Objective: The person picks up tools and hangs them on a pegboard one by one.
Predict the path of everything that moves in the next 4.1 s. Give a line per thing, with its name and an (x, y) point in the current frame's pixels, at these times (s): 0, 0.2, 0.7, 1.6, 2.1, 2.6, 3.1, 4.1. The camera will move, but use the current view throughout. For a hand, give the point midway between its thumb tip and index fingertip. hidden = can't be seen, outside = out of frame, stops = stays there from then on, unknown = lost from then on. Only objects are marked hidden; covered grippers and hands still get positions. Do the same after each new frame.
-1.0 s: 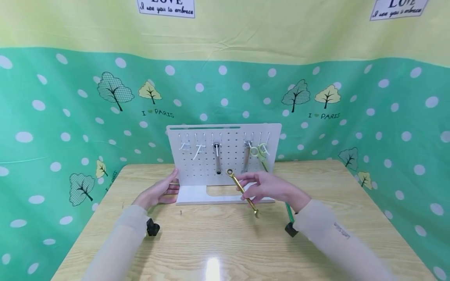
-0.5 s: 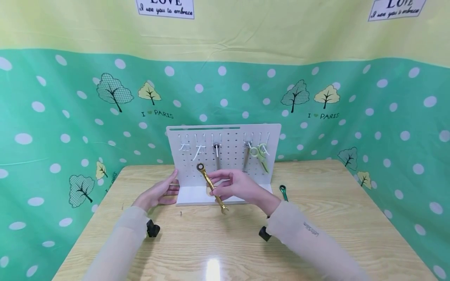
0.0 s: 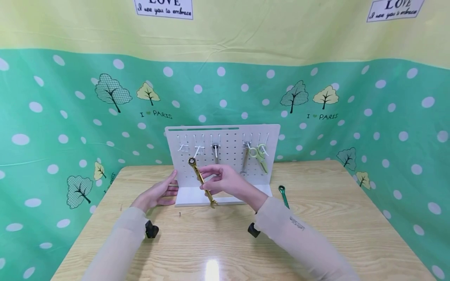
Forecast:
gold wrench: (202, 183) (203, 181) (200, 178) (202, 169) (203, 167) (202, 164) stops
right hand: (197, 180) (197, 179) (196, 180) (198, 170) (199, 171) (201, 181) (204, 181) (249, 179)

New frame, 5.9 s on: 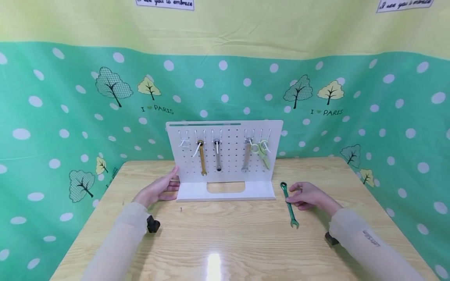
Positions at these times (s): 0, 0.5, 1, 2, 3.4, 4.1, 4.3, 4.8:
green wrench: (289, 205) (289, 205) (289, 205) (293, 204) (235, 202) (217, 204) (215, 203) (205, 191)
right hand: (287, 197) (286, 198) (285, 198) (285, 201) (225, 195) (209, 199) (207, 200) (198, 189)

